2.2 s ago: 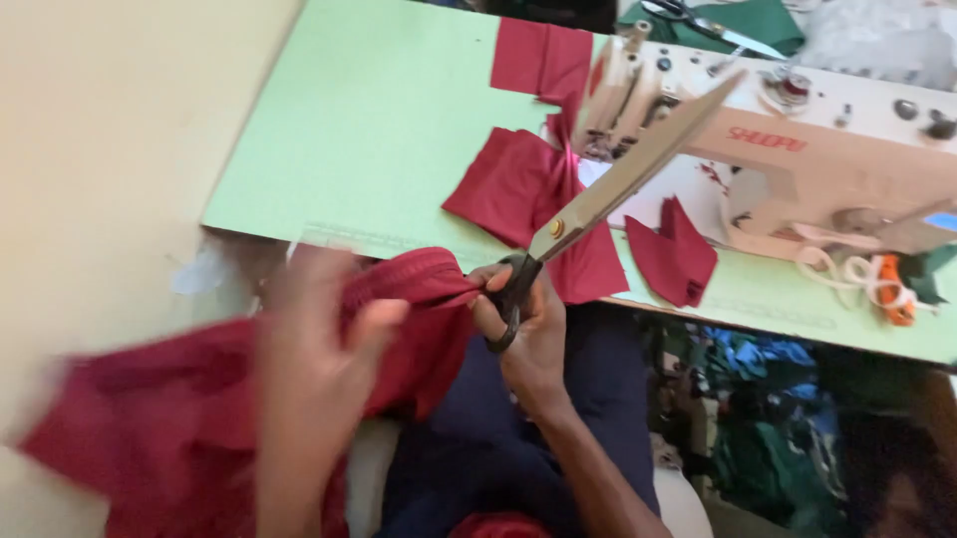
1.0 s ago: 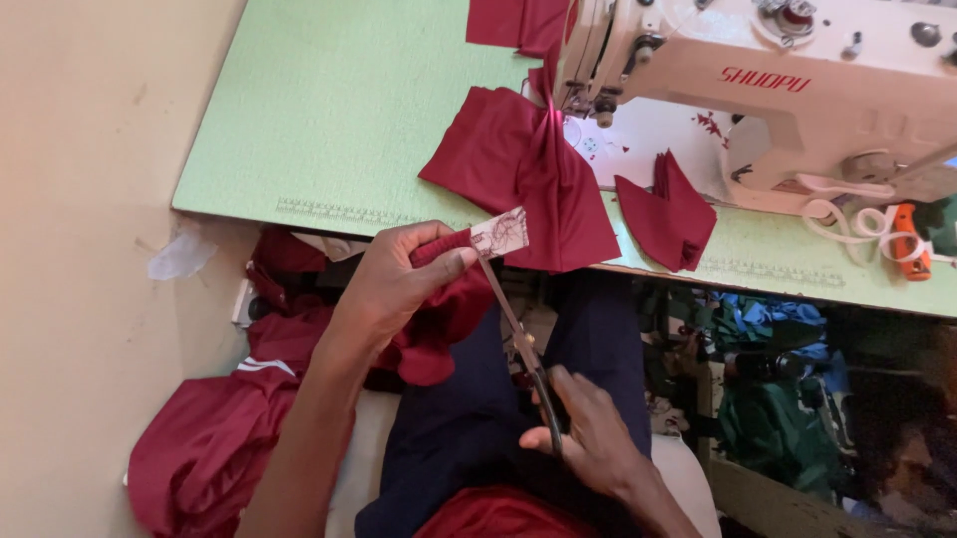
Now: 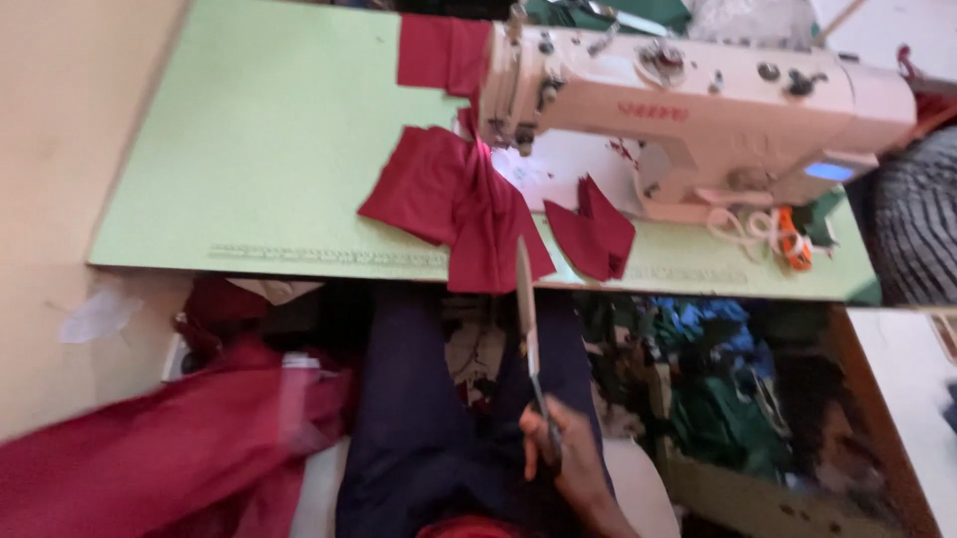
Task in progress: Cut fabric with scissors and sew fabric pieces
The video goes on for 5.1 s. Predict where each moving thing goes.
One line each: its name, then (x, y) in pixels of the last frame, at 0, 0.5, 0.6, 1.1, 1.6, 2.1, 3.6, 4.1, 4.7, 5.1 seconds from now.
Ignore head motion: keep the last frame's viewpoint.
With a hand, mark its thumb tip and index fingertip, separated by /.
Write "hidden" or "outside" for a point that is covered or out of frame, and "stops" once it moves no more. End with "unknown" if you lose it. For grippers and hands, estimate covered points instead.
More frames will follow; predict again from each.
large black-handled scissors: (534, 359) (669, 294) (671, 281) (663, 243) stops
maroon garment with white trim: (217, 469) (235, 454) (209, 462) stops
stack of rectangular maroon fabric pieces: (414, 182) (414, 182) (414, 182) (414, 182) (384, 188) (244, 175) stops
long maroon fabric panel: (493, 217) (493, 217) (493, 217) (493, 217) (477, 200) (455, 196) (440, 191) (440, 191) (437, 174) (436, 175)
small white label: hidden hidden hidden hidden hidden hidden (502, 233) (484, 245) (486, 200) (481, 203)
right hand: (522, 414)/(525, 433) (663, 339)/(666, 361) (678, 341)/(681, 344) (643, 283)/(658, 265) (482, 277)/(485, 259) (453, 301)/(453, 281) (505, 234)/(504, 231) (491, 243)/(491, 236) (494, 194)/(495, 198) (490, 199)/(498, 204)

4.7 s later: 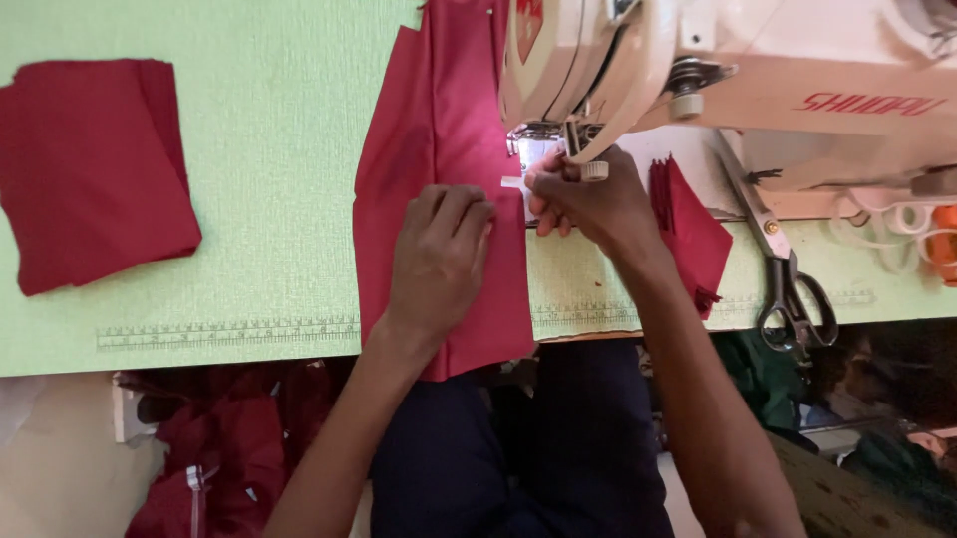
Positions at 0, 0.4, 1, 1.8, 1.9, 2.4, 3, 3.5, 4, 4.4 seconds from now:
long maroon fabric panel: (438, 172) (437, 173) (433, 156) (444, 161) (444, 161) (424, 133) (419, 148) (429, 150) (426, 141) (426, 125)
small triangular maroon fabric piece: hidden hidden hidden (620, 259) (600, 268) (490, 237) (501, 245) (513, 255) (515, 251) (511, 225)
small white label: (513, 182) (505, 188) (510, 157) (494, 112) stops
left hand: (489, 218)/(492, 212) (500, 233)/(508, 200) (491, 201)/(511, 171) (619, 275)/(617, 260) (596, 262)/(601, 257) (499, 197)/(504, 173) (501, 197)/(503, 166) (522, 231)/(515, 198) (520, 232)/(514, 192) (521, 210)/(516, 171)
right hand: (530, 184)/(531, 187) (521, 185)/(532, 190) (534, 195)/(520, 173) (621, 282)/(627, 287) (600, 298)/(608, 295) (506, 278)/(501, 276) (522, 275)/(525, 284) (537, 232)/(528, 218) (537, 192)/(517, 170) (540, 185)/(520, 148)

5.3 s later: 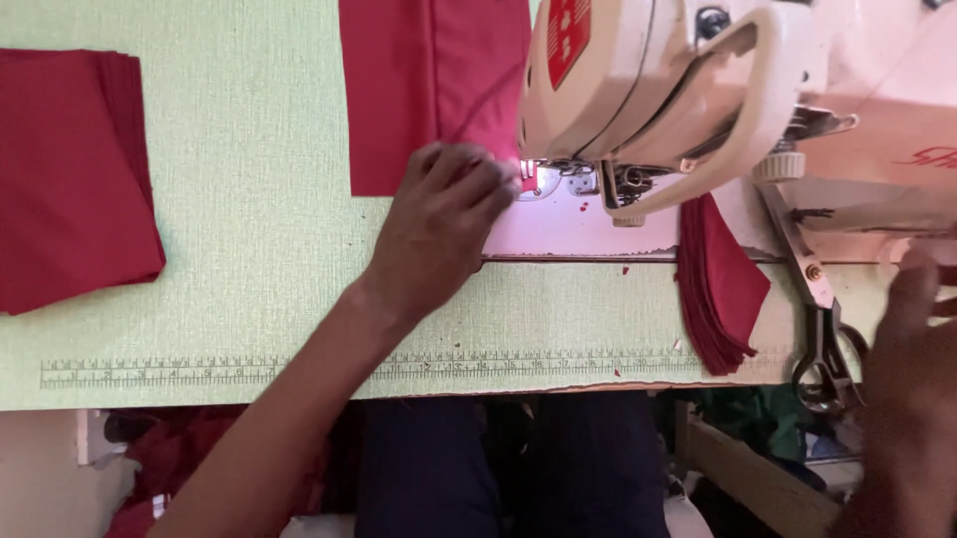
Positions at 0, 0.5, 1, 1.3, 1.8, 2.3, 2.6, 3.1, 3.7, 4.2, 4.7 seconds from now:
stack of rectangular maroon fabric pieces: (75, 176) (75, 176) (11, 178) (39, 177) (63, 174) stops
long maroon fabric panel: (434, 75) (424, 97) (425, 57) stops
long maroon fabric panel: hidden hidden hidden hidden hidden (150, 154) (286, 253) (438, 495) (489, 385) (456, 389) (471, 376)
left hand: (482, 199)/(512, 187) (485, 225)/(509, 216) outside (57, 167)/(58, 162) (210, 201)/(197, 198) (155, 173)/(128, 173) (415, 330)/(406, 318) (283, 243)/(356, 225) (462, 299)/(428, 290) (536, 339)/(532, 268) (614, 364)/(604, 299)
right hand: (915, 254)/(909, 264) (845, 276)/(842, 276) (543, 323)/(537, 324) (547, 325)/(539, 320) (481, 346)/(483, 321) (472, 329)/(467, 322) (438, 334)/(443, 279) outside/(482, 536) (510, 488)/(489, 471) (661, 420)/(661, 410) (723, 285)/(731, 283)

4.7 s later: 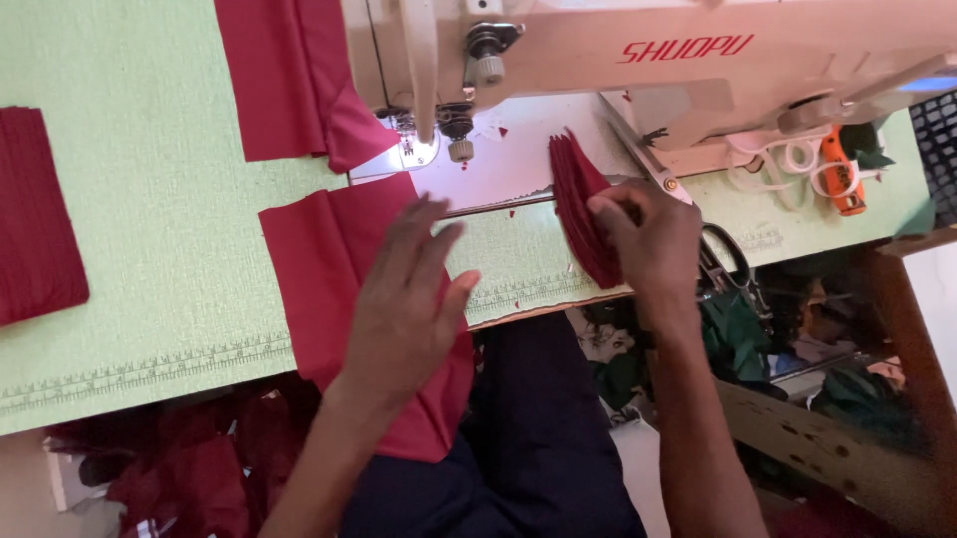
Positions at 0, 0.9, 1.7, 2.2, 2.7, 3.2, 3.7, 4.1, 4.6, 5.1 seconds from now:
long maroon fabric panel: (359, 306) (371, 319) (359, 315) (364, 295) (356, 285) (344, 264) (338, 208) (325, 182) stops
small triangular maroon fabric piece: (601, 202) (385, 222) (386, 219) (394, 199) (382, 183) (355, 143) (330, 47) stops
left hand: (478, 272)/(462, 223) (379, 184)/(375, 175) (421, 234)/(399, 193) (424, 214)/(405, 166) (416, 204)/(404, 167) (394, 223)/(405, 203) (366, 124)/(374, 108) (398, 221)/(392, 193) (389, 220)/(386, 190) (390, 219)/(387, 196)
right hand: (587, 205)/(594, 203) (421, 268)/(426, 252) (430, 230)/(430, 221) (437, 174)/(417, 155) (712, 179)/(701, 178) (445, 320)/(437, 271) (420, 272)/(407, 256) (503, 123)/(527, 155) (497, 145)/(503, 136) (512, 149)/(514, 142)

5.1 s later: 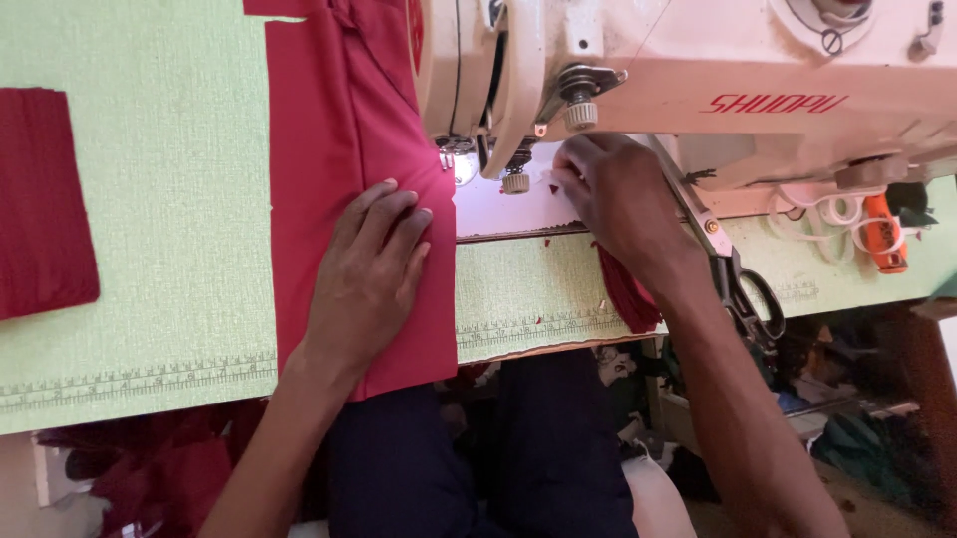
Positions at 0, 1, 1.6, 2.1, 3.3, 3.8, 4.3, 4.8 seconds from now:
long maroon fabric panel: (360, 194) (357, 187) (349, 191) (350, 168) (352, 187) (352, 187) (342, 178) (347, 206)
small triangular maroon fabric piece: hidden hidden hidden hidden (631, 233) (461, 374) (438, 268) (444, 271)
small white label: (550, 178) (465, 240) (441, 201) (443, 173) hidden hidden (424, 142) (424, 142)
left hand: (430, 239)/(429, 214) (458, 241)/(455, 237) (430, 235)/(444, 209) (420, 222)/(442, 189) (514, 290)/(534, 274) (447, 327)/(465, 325) (434, 218)/(432, 188) (440, 221)/(436, 189)
right hand: (557, 175)/(561, 168) (477, 251)/(471, 249) (454, 198)/(465, 205) (475, 201)/(454, 180) (621, 274)/(619, 269) (471, 371)/(486, 370) (463, 294)/(464, 306) (467, 292)/(474, 305)

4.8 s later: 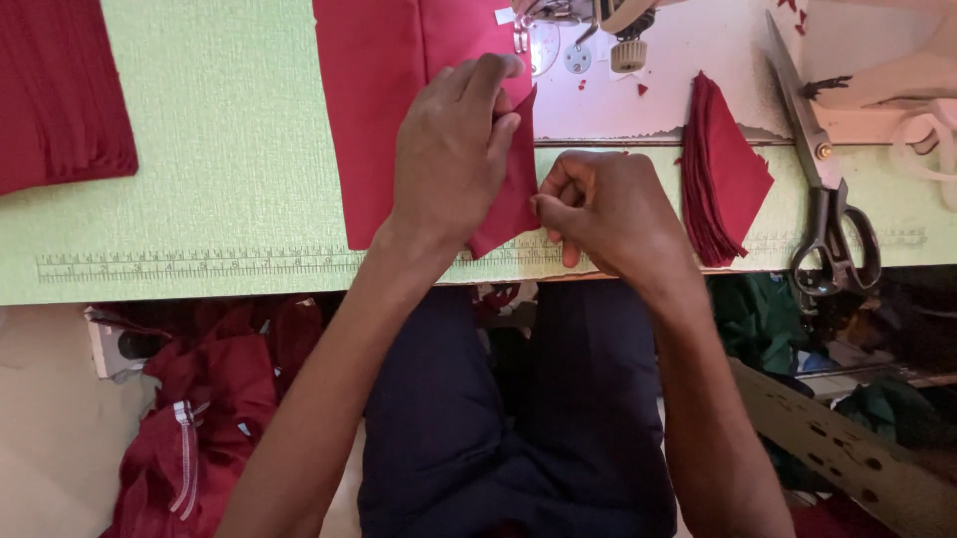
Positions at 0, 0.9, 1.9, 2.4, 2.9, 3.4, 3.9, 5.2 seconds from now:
stack of rectangular maroon fabric pieces: (60, 93) (60, 93) (60, 93) (60, 93) (60, 93) (60, 93) (20, 54) outside
long maroon fabric panel: (411, 90) (424, 69) (417, 24) (425, 14) outside outside outside outside
small triangular maroon fabric piece: (511, 179) (527, 183) (515, 134) (497, 89) outside (471, 2) outside outside
left hand: (511, 120)/(516, 76) (537, 172)/(537, 125) (531, 126)/(528, 80) (504, 152)/(522, 135) (482, 67)/(501, 56) (479, 87)/(493, 77) outside (286, 154)/(358, 117)
right hand: (535, 206)/(541, 221) (549, 109)/(536, 93) (551, 100)/(542, 64) (558, 151)/(532, 113) unknown

